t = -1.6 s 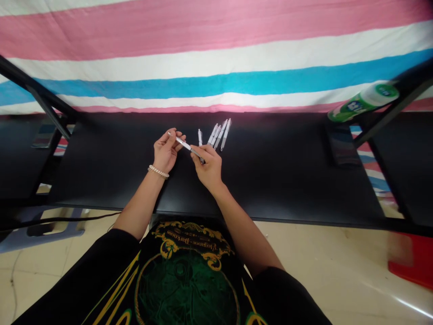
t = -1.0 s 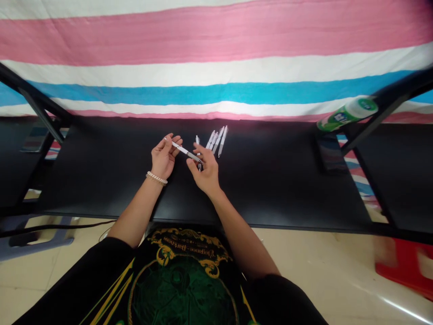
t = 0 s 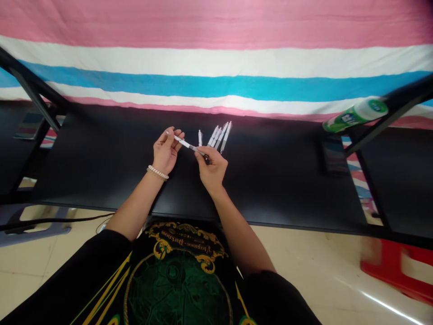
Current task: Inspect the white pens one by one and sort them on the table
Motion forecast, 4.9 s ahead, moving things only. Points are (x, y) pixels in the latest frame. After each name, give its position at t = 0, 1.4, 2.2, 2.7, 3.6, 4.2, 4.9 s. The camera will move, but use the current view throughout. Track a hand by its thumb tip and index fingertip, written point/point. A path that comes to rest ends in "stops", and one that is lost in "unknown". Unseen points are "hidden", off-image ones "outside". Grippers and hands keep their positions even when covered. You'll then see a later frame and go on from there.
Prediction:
white pen: (185, 144) (184, 145) (183, 146) (181, 148) (171, 153) (174, 155) (182, 154)
left hand: (171, 129)/(172, 128) (171, 128)/(172, 128) (170, 128)/(171, 127) (165, 125)/(171, 130) (155, 128)/(165, 137) (162, 129)/(168, 137) (181, 137)/(179, 135)
right hand: (199, 151)/(197, 148) (194, 153)/(194, 150) (193, 153)/(191, 155) (189, 156)/(187, 161) (192, 154)/(193, 164) (193, 154)/(194, 162) (199, 152)/(197, 149)

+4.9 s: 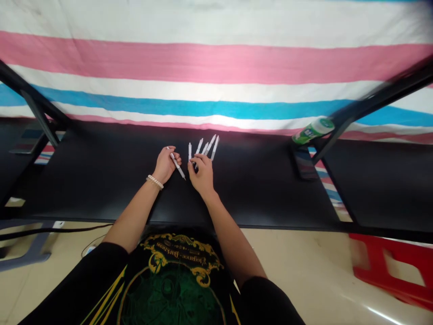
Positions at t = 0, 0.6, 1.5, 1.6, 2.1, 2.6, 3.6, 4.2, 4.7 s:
white pen: (190, 153) (190, 153) (190, 158) (190, 158) (191, 162) (189, 165) (186, 164) stops
white pen: (198, 149) (188, 151) (192, 152) (192, 152) (194, 158) (192, 162) (189, 163) stops
white pen: (204, 151) (194, 156) (193, 159) (193, 158) (194, 162) (193, 163) (191, 164) stops
white pen: (209, 147) (197, 151) (196, 155) (196, 154) (197, 155) (196, 159) (194, 162) stops
white pen: (214, 149) (205, 154) (199, 154) (200, 154) (201, 154) (200, 157) (196, 161) stops
left hand: (175, 149)/(174, 148) (182, 155)/(180, 143) (189, 158)/(186, 147) (190, 154)/(185, 143) (194, 151)/(193, 142) (195, 152)/(196, 141) (192, 149)/(193, 147) stops
right hand: (191, 162)/(189, 160) (202, 161)/(198, 160) (197, 160)/(196, 154) (195, 166)/(196, 155) (186, 186)/(190, 155) (188, 179)/(190, 158) (190, 181)/(190, 165) stops

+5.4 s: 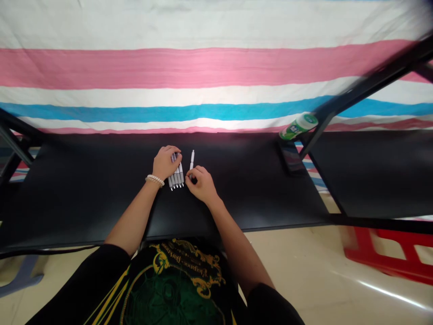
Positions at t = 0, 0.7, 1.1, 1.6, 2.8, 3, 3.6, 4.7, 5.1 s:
white pen: (191, 165) (189, 162) (188, 157) (172, 149) (173, 151) (173, 151) stops
left hand: (180, 155)/(182, 152) (179, 155)/(180, 151) (179, 155)/(179, 149) (158, 140)/(165, 137) (161, 141)/(165, 143) (161, 140)/(165, 142) (162, 141)/(166, 142) (159, 140)/(162, 140) (159, 141)/(161, 141)
right hand: (188, 177)/(187, 178) (193, 172)/(186, 171) (194, 169)/(188, 168) (184, 154)/(183, 152) stops

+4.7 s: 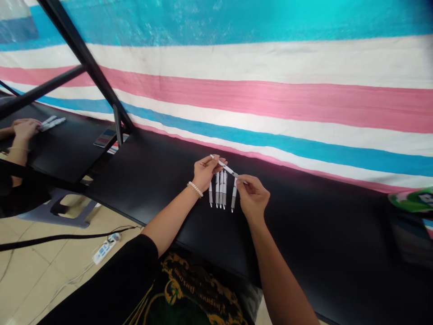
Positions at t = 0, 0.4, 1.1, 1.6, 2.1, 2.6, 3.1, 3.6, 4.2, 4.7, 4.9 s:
white pen: (227, 169) (227, 168) (227, 169) (225, 165) (228, 169) (227, 168) (228, 170) (228, 171) (207, 173) (216, 176) (227, 175)
left hand: (219, 156)/(220, 156) (219, 156)/(219, 157) (219, 156)/(218, 158) (214, 153)/(214, 157) (219, 156)/(218, 158) (218, 155)/(218, 157) (219, 155)/(218, 157) (219, 156)/(219, 157) (195, 152)/(201, 159) (200, 150)/(212, 157) (206, 150)/(227, 159)
right hand: (238, 178)/(239, 175) (239, 178)/(237, 174) (241, 178)/(238, 174) (244, 179)/(241, 175) (240, 179)/(239, 173) (238, 180)/(235, 179) (238, 180)/(235, 181) (236, 181)/(230, 186) (230, 183)/(229, 192) (229, 184)/(233, 177) (221, 192)/(219, 186)

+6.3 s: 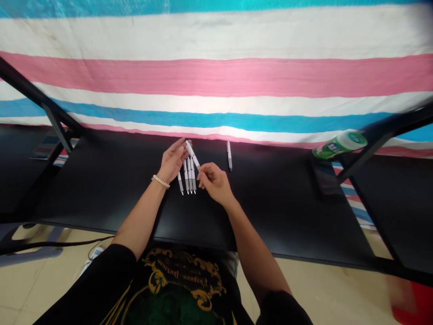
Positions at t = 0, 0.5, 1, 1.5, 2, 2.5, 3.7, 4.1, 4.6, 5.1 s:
white pen: (194, 157) (191, 158) (190, 157) (190, 156) (182, 150) (181, 149) (193, 156) (192, 156) (191, 157) (177, 164)
left hand: (183, 147)/(185, 139) (188, 149)/(186, 147) (184, 147)/(182, 145) (184, 147)/(182, 145) (174, 143)/(173, 144) (173, 143)/(172, 144) (184, 147)/(182, 146) (183, 147)/(181, 146) (184, 147)/(183, 145) (163, 143)/(171, 149)
right hand: (200, 173)/(200, 171) (201, 167)/(196, 169) (203, 164)/(200, 160) (204, 164)/(202, 157) (207, 164)/(205, 158) (208, 163)/(207, 157) (204, 165)/(204, 158) (204, 165)/(202, 164) (204, 164)/(202, 174) (206, 162)/(200, 172)

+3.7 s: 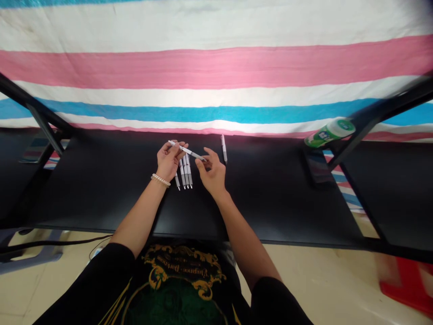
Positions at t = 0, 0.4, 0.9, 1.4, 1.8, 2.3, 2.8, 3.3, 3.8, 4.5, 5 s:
white pen: (189, 172) (189, 172) (189, 172) (189, 172) (189, 172) (189, 172) (189, 172) (191, 168) (197, 158) (189, 153) (187, 152)
white pen: (187, 151) (187, 151) (186, 152) (172, 159) (169, 159) (183, 154) (217, 152) stops
left hand: (178, 143)/(177, 142) (178, 143)/(176, 142) (179, 143)/(177, 141) (158, 139)/(166, 146) (155, 141)/(160, 150) (161, 136)/(183, 140) (155, 137)/(173, 135) (153, 139)/(168, 140) (161, 140)/(172, 138) (179, 144)/(179, 142) (177, 142)/(176, 142)
right hand: (199, 159)/(199, 153) (199, 160)/(198, 159) (200, 159)/(198, 169) (201, 156)/(196, 167) (202, 156)/(197, 166) (187, 172)/(183, 172) (211, 161)/(209, 159) (190, 179)/(190, 180) (195, 172)/(196, 172) (200, 159)/(195, 163) (201, 159)/(199, 153)

